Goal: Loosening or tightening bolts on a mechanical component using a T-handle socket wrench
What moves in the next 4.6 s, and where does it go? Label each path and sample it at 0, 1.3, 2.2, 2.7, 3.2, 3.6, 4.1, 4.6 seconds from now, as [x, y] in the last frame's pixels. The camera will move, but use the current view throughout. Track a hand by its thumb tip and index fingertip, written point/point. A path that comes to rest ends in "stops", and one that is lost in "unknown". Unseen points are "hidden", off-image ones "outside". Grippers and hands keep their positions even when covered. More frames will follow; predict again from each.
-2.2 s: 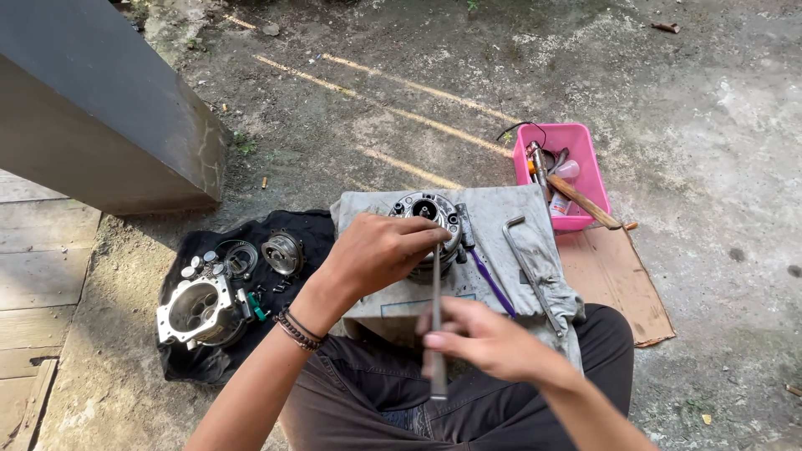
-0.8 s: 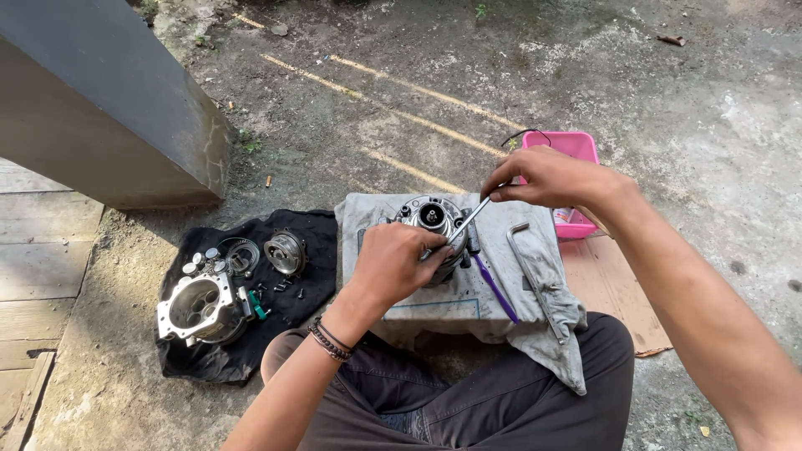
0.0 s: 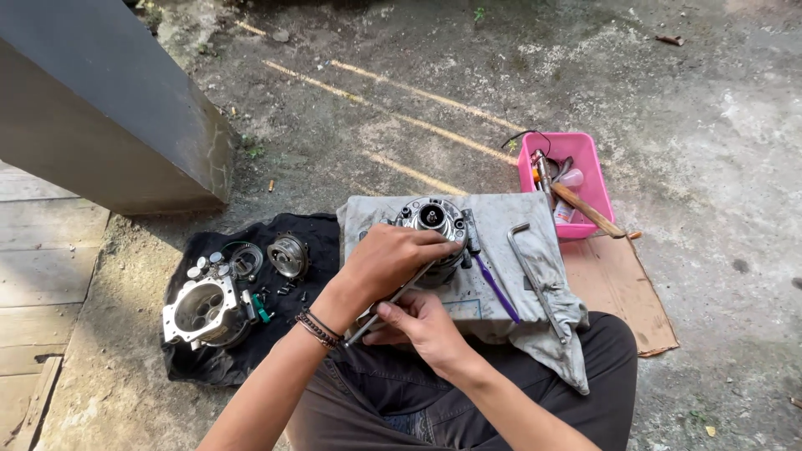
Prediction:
long steel L-shaped hex wrench: [393, 298] [491, 220] [445, 322] [406, 310] [509, 244] [497, 223] [486, 210] [479, 313]
left hand: [427, 257]/[458, 243] [441, 248]/[444, 246] [426, 259]/[445, 249] [436, 249]/[450, 253] [443, 245]/[446, 243] [441, 246]/[444, 245] [440, 250]/[443, 249] [430, 252]/[436, 255]
right hand: [382, 309]/[373, 312] [508, 213]/[498, 216] [441, 345]/[443, 356] [385, 327]/[376, 339] [527, 251]/[518, 253] [512, 223]/[499, 225] [498, 209]/[487, 210] [482, 326]/[487, 344]

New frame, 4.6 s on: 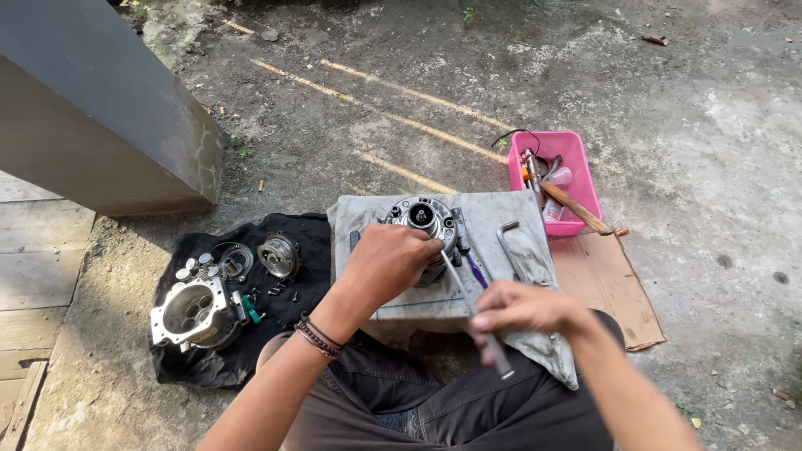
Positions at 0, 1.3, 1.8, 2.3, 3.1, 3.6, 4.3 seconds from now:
long steel L-shaped hex wrench: [474, 311] [500, 247] [489, 222] [489, 222] [371, 291] [459, 304] [490, 226]
left hand: [425, 250]/[431, 254] [434, 242]/[435, 242] [435, 249]/[438, 246] [435, 250]/[437, 247] [432, 249]/[425, 254] [424, 232]/[433, 239] [432, 249]/[437, 243]
right hand: [477, 324]/[482, 342] [519, 255]/[514, 253] [507, 218]/[495, 218] [503, 220]/[504, 229] [355, 296]/[342, 286] [462, 316]/[450, 306] [504, 226]/[496, 227]

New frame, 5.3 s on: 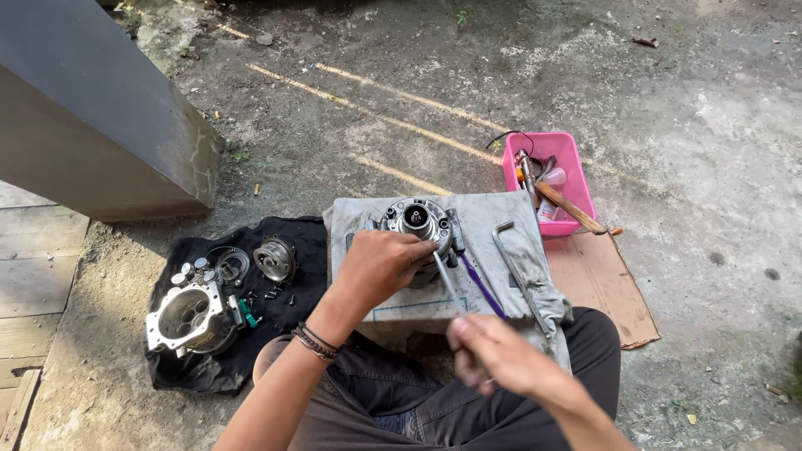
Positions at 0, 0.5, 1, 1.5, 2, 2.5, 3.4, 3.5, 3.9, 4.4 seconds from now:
long steel L-shaped hex wrench: [459, 309] [377, 288] [449, 308] [497, 241] [488, 224] [489, 233] [394, 308] [418, 314] [497, 253] [490, 230]
left hand: [415, 258]/[433, 246] [410, 248]/[419, 248] [423, 245]/[431, 236] [434, 249]/[441, 245] [431, 248]/[436, 245] [431, 251]/[435, 248] [419, 252]/[435, 237] [421, 250]/[436, 234] [434, 245]/[440, 241] [429, 247]/[434, 246]
right hand: [457, 322]/[460, 352] [352, 307]/[338, 314] [449, 334]/[450, 353] [516, 240]/[518, 254] [504, 219]/[492, 219] [504, 227]/[507, 245] [381, 321]/[367, 331] [408, 333]/[399, 345] [514, 259]/[508, 263] [508, 231]/[494, 232]

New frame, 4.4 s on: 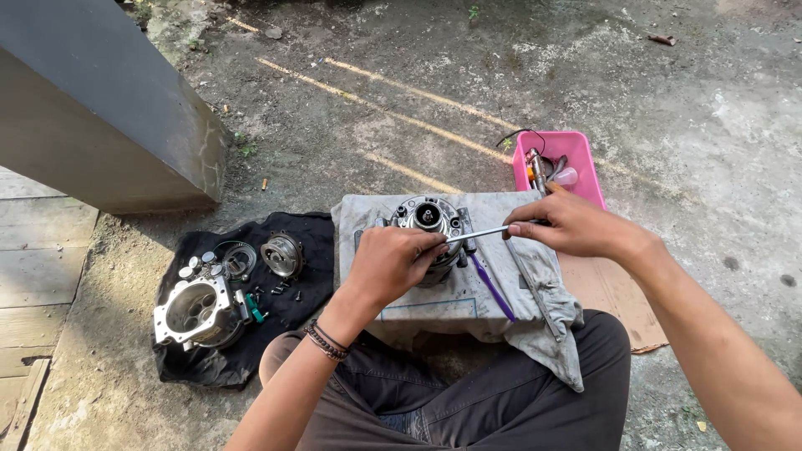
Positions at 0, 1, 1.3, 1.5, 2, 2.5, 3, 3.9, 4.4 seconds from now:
long steel L-shaped hex wrench: [497, 229] [492, 291] [406, 315] [383, 298] [471, 306] [497, 245] [478, 213] [487, 267] [489, 266]
left hand: [436, 246]/[442, 244] [429, 251]/[439, 250] [424, 258]/[440, 248] [421, 255]/[438, 249] [424, 258]/[434, 250] [435, 252]/[436, 252] [435, 251]/[435, 251] [416, 264]/[402, 189] [430, 276]/[446, 192]
right hand: [516, 231]/[501, 232] [498, 297]/[483, 297] [392, 314]/[388, 345] [370, 301]/[347, 315] [477, 319]/[475, 337] [514, 247]/[499, 244] [488, 210]/[484, 208] [494, 275]/[494, 275] [495, 273]/[508, 295]

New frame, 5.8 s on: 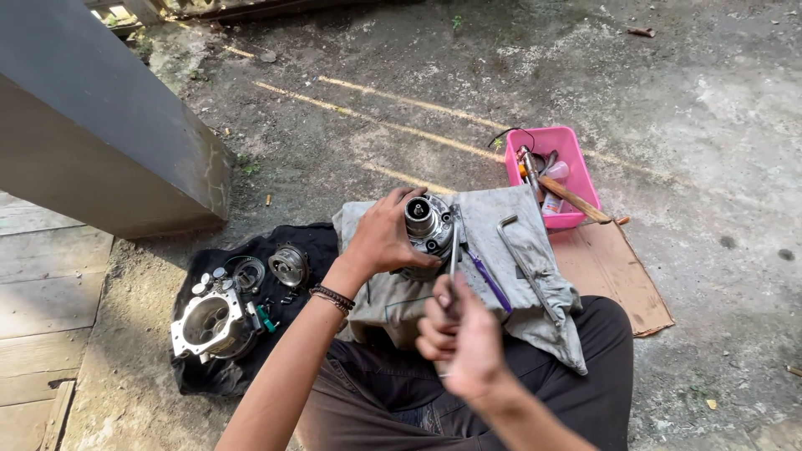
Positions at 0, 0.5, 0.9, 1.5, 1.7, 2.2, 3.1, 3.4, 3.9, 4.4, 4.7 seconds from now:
long steel L-shaped hex wrench: [451, 291] [486, 236] [477, 229] [477, 241] [479, 245] [484, 248] [476, 222] [465, 196] [434, 187] [488, 201] [490, 238]
round metal compressor assembly: [424, 228] [424, 230] [423, 229] [423, 227] [422, 227] [422, 228] [420, 237] [413, 232] [418, 245] [416, 237] [418, 236]
left hand: [434, 264]/[424, 188] [439, 266]/[426, 188] [437, 265]/[425, 188] [438, 263]/[426, 187] [440, 263]/[426, 187] [439, 262]/[423, 182] [408, 275]/[399, 217] [424, 271]/[385, 222] [433, 272]/[391, 249] [429, 291]/[374, 238] [413, 254]/[407, 227]
right hand: [461, 275]/[450, 302] [482, 241]/[466, 238] [474, 230]/[479, 240] [474, 246]/[511, 250] [474, 247]/[515, 259] [478, 250]/[503, 269] [460, 222]/[462, 244] [451, 203]/[455, 218] [424, 203]/[435, 211] [488, 202]/[491, 207] [498, 241]/[485, 237]

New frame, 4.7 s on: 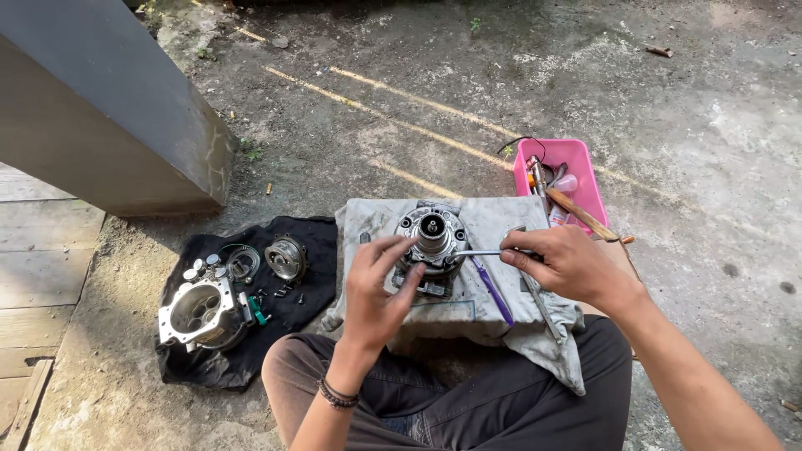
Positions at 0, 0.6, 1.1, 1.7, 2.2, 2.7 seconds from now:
long steel L-shaped hex wrench: [504, 252] [498, 240] [483, 223] [474, 314] [402, 310] [502, 285]
left hand: [424, 264]/[420, 236] [449, 259]/[456, 244] [446, 251]/[453, 246] [438, 263]/[449, 248] [438, 257]/[454, 257] [441, 248]/[449, 249]
right hand: [512, 256]/[498, 251] [505, 245]/[488, 235] [486, 224]/[488, 223] [459, 319]/[452, 324] [380, 304]/[360, 341] [517, 300]/[520, 314]

